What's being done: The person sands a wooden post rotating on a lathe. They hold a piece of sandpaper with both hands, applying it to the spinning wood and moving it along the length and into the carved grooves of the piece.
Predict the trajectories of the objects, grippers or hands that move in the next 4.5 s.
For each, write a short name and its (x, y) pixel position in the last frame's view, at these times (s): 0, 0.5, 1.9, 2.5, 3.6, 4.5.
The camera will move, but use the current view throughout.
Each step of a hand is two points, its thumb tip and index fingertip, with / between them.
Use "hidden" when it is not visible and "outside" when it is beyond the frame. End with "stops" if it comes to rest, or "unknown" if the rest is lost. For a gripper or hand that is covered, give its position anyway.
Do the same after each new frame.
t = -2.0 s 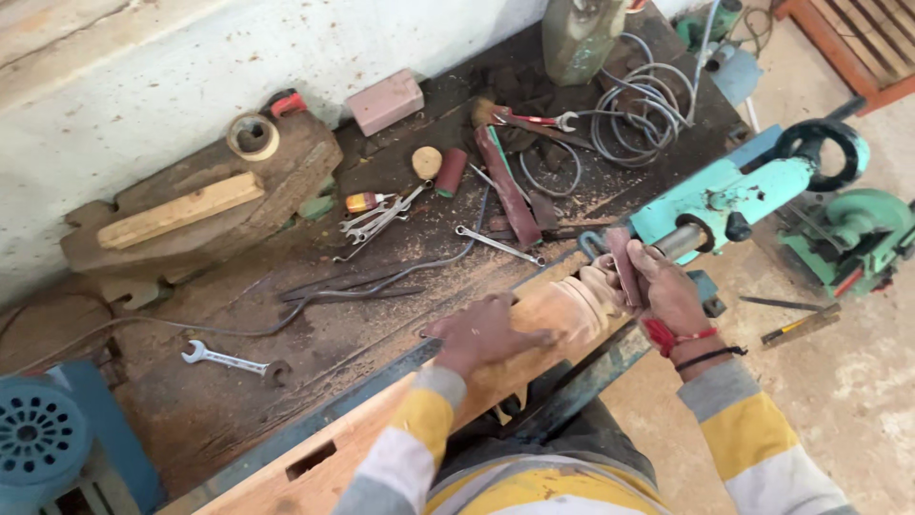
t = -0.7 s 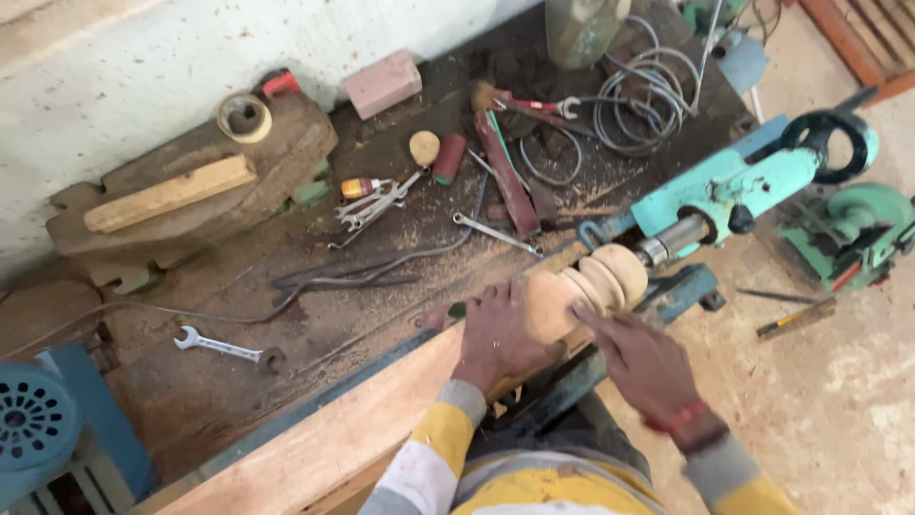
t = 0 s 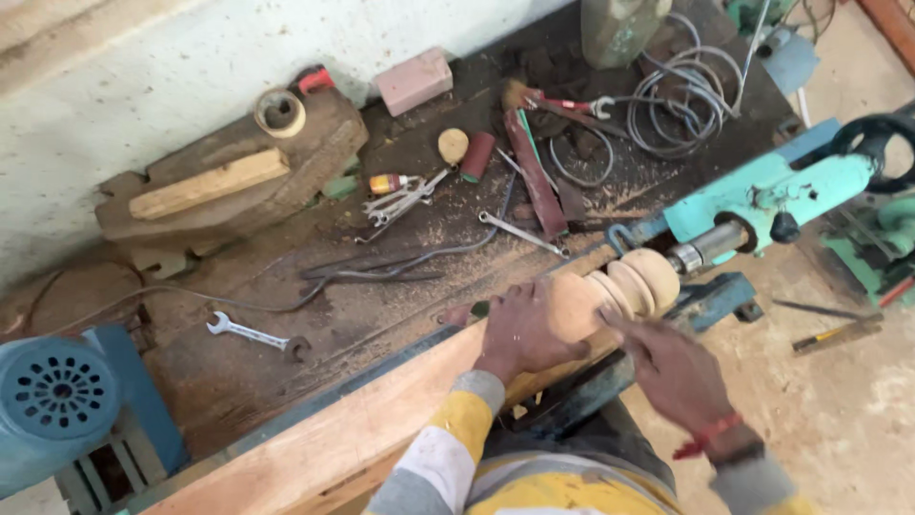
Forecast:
folded reddish-brown sandpaper piece: (612, 315) (606, 302) (608, 297) (601, 305) (586, 283) (639, 269)
right hand: (621, 328)/(597, 296) (621, 328)/(601, 300) (612, 306)/(592, 283) (612, 316)/(587, 296) (601, 307)/(579, 288) (646, 289)/(629, 258)

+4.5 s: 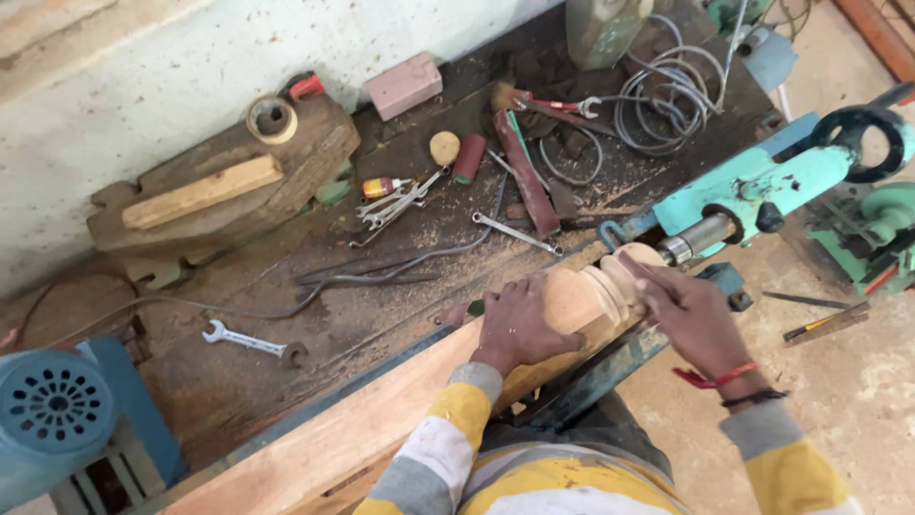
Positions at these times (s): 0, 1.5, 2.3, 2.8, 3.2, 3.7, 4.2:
folded reddish-brown sandpaper piece: (633, 269) (600, 293) (601, 303) (597, 293) (590, 283) (604, 307) (593, 289)
right hand: (641, 288)/(623, 258) (608, 305)/(587, 284) (613, 321)/(595, 298) (605, 307)/(586, 285) (608, 309)/(586, 287) (612, 317)/(591, 293) (604, 307)/(587, 286)

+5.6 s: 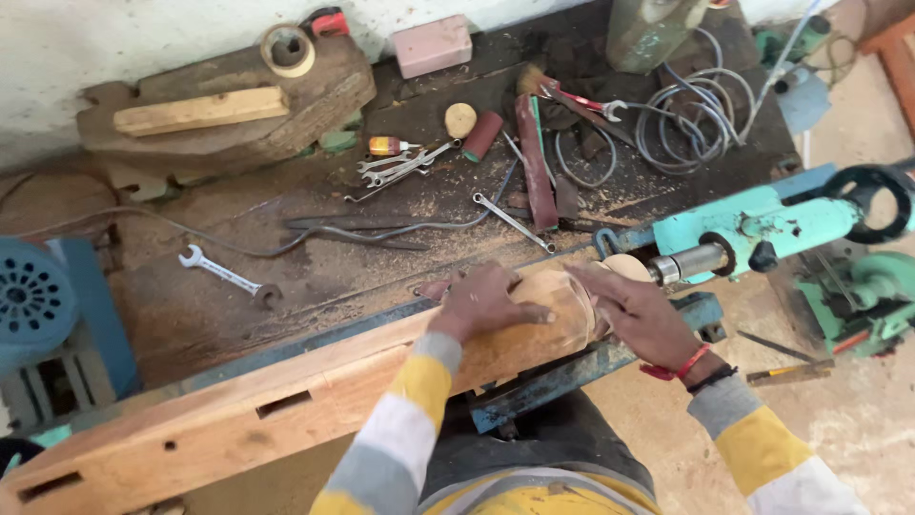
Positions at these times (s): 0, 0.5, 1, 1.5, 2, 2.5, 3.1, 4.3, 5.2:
long wooden post with carved end: (332, 395) (371, 371) (370, 370) (360, 368) (363, 378) (346, 368) (358, 375) stops
folded reddish-brown sandpaper piece: (586, 279) (591, 267) (589, 266) (560, 257) (586, 268) (553, 254) (554, 256) (566, 258) (575, 257)
left hand: (549, 319)/(516, 282) (565, 284)/(533, 274) (547, 274)/(528, 283) (542, 275)/(524, 285) stops
right hand: (597, 302)/(570, 265) (605, 285)/(569, 254) (602, 280)/(567, 257) (583, 274)/(551, 254) (596, 270)/(558, 251) (576, 273)/(542, 250) (576, 272)/(541, 250) (576, 268)/(543, 251) (588, 268)/(553, 249)

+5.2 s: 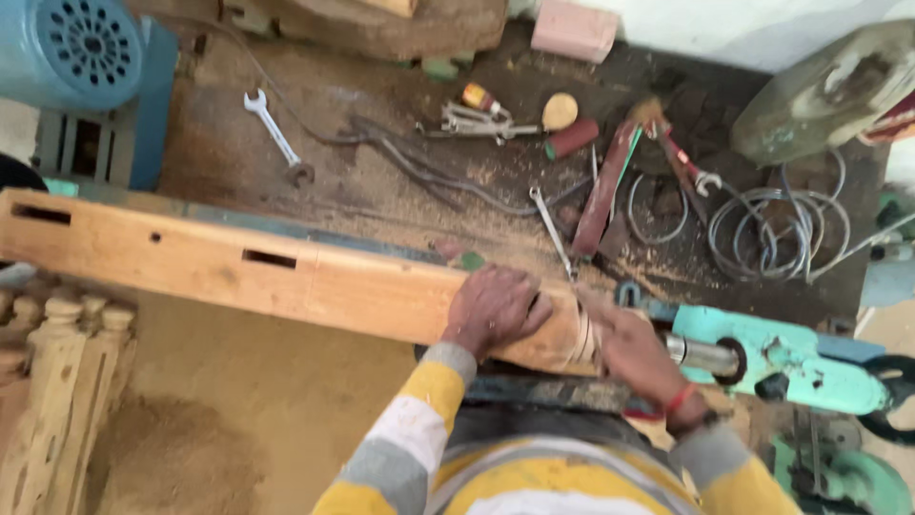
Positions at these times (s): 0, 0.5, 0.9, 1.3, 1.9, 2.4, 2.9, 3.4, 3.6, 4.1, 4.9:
long wooden post with carved end: (332, 290) (331, 293) (339, 297) (343, 301) (352, 302) (362, 298) (360, 301) (362, 302) (361, 303) (359, 291) (357, 302)
folded reddish-brown sandpaper piece: (589, 302) (583, 288) (590, 305) (597, 323) (596, 320) (595, 311) (604, 327) (598, 310) (605, 328) (592, 308) (605, 334)
left hand: (544, 295)/(524, 296) (547, 305)/(528, 302) (552, 306)/(533, 302) (555, 308)/(537, 303) (557, 317)/(542, 312) (560, 318)/(547, 309) (560, 318)/(547, 310) (559, 311)/(543, 311) (559, 312)/(542, 311) (562, 319)/(546, 311) (559, 321)/(547, 314)
right hand: (595, 319)/(573, 283) (584, 320)/(574, 283) (601, 342)/(588, 293) (602, 341)/(587, 294) (604, 355)/(589, 310) (605, 335)/(583, 296) (614, 355)/(597, 308) (602, 334)/(586, 295) (610, 353)/(596, 304) (601, 334)/(585, 295) (612, 375)/(600, 316)

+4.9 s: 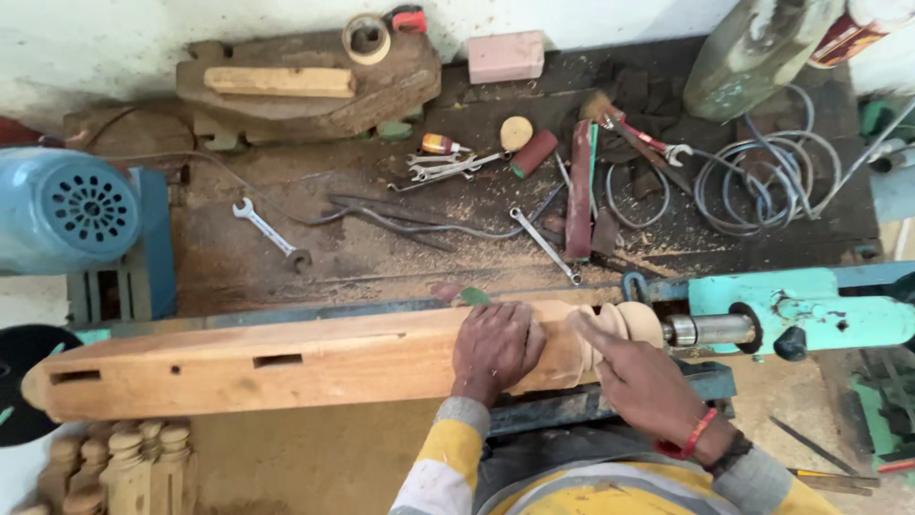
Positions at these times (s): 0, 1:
folded reddish-brown sandpaper piece: (583, 323) (605, 267)
right hand: (601, 361)/(574, 307) (615, 282)/(593, 248)

